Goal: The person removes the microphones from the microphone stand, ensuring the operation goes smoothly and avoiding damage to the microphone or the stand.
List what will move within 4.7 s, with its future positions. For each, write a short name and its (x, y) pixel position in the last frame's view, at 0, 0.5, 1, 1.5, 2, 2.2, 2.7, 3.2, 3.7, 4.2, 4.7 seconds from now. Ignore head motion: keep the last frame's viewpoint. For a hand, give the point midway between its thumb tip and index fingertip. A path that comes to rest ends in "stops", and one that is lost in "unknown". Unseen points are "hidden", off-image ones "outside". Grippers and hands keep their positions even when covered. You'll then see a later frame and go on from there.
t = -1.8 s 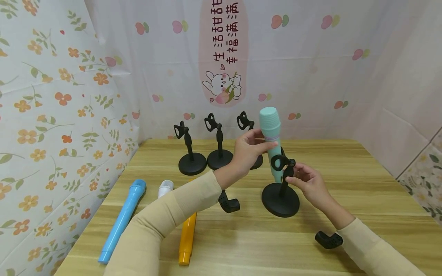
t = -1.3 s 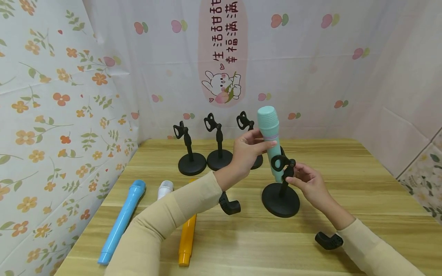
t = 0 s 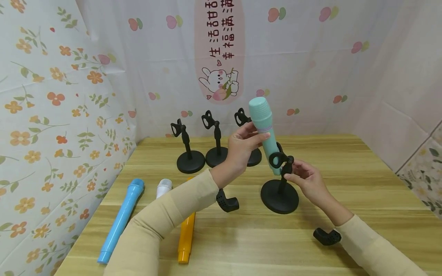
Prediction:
mint green microphone: (268, 137) (265, 136) (263, 136) (261, 136) (259, 136) (258, 136) (256, 135) (254, 136) (249, 142) (250, 153) (250, 162)
left hand: (269, 128) (265, 127) (262, 127) (258, 126) (256, 126) (255, 126) (253, 126) (249, 127) (245, 129) (249, 138) (250, 147)

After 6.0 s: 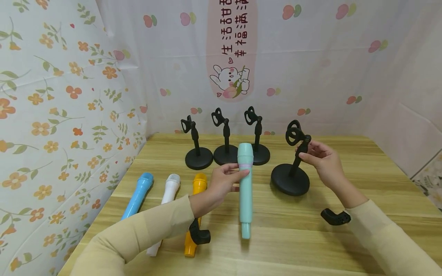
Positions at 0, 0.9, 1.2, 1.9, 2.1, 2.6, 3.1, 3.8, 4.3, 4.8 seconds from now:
mint green microphone: (246, 189) (241, 205) (240, 208) (237, 214) (237, 215) stops
black microphone stand: (296, 163) (296, 148) (297, 145) (298, 140) (297, 139) (296, 140) stops
left hand: (248, 168) (243, 182) (243, 184) (242, 192) (242, 193) (240, 195) stops
right hand: (303, 148) (304, 132) (304, 128) (305, 124) (304, 123) (302, 124) (300, 123) stops

